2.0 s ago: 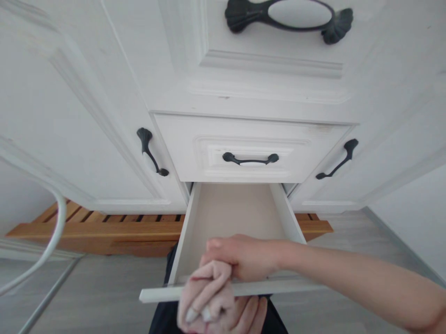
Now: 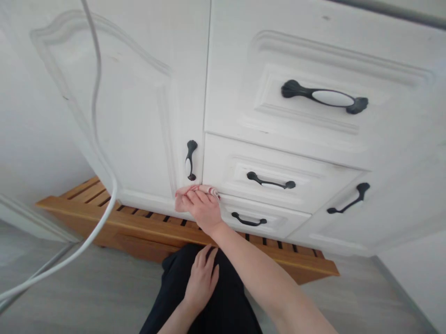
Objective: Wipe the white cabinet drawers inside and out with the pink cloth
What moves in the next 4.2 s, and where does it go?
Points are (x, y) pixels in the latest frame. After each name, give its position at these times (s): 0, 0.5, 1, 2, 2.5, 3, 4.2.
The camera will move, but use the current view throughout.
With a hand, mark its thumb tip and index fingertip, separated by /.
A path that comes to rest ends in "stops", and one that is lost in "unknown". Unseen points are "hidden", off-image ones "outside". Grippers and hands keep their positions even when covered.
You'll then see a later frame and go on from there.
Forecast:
pink cloth with red pattern: (192, 197) (274, 213) (232, 213) (277, 224) (252, 237) (214, 226) (273, 232)
right hand: (190, 202)/(185, 196) (283, 220)/(272, 211) (238, 217)/(226, 209) (285, 230)/(274, 221) (267, 241)/(255, 226) (217, 224)/(214, 219) (274, 237)/(264, 235)

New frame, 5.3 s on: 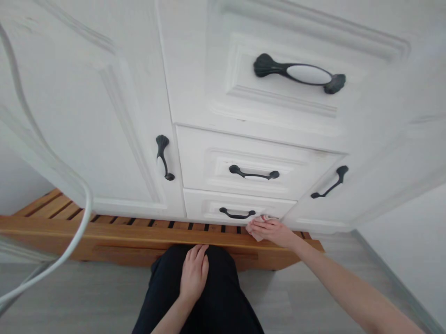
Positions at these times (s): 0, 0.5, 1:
pink cloth with red pattern: (259, 227) (311, 292) (294, 283)
left hand: (205, 256)/(208, 247) (206, 258)/(210, 246) (271, 270)/(265, 246)
right hand: (264, 229)/(250, 230) (306, 272)/(303, 267) (309, 286)/(294, 267)

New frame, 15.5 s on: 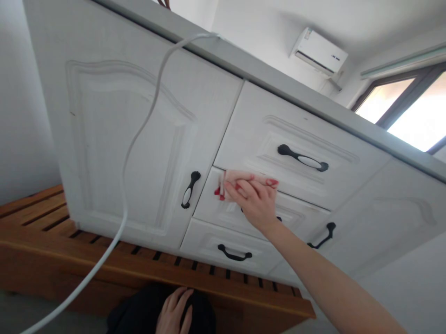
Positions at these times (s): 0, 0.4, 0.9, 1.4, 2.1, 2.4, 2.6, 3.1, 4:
pink cloth with red pattern: (242, 184) (314, 215) (245, 185) (246, 207) (249, 200) (216, 192) (206, 210) (273, 237) (284, 243)
left hand: (189, 306)/(193, 291) (191, 307)/(194, 291) (193, 309)/(196, 293) (188, 308)/(192, 292) (193, 310)/(195, 293) (191, 309)/(194, 293) (190, 310)/(193, 293) (188, 310)/(193, 293) (235, 278)/(243, 268)
right hand: (240, 194)/(225, 185) (315, 220)/(314, 210) (244, 195)/(236, 181) (253, 211)/(240, 204) (258, 208)/(251, 197) (210, 201)/(204, 190) (202, 218)/(194, 209) (279, 243)/(263, 233) (289, 249)/(281, 236)

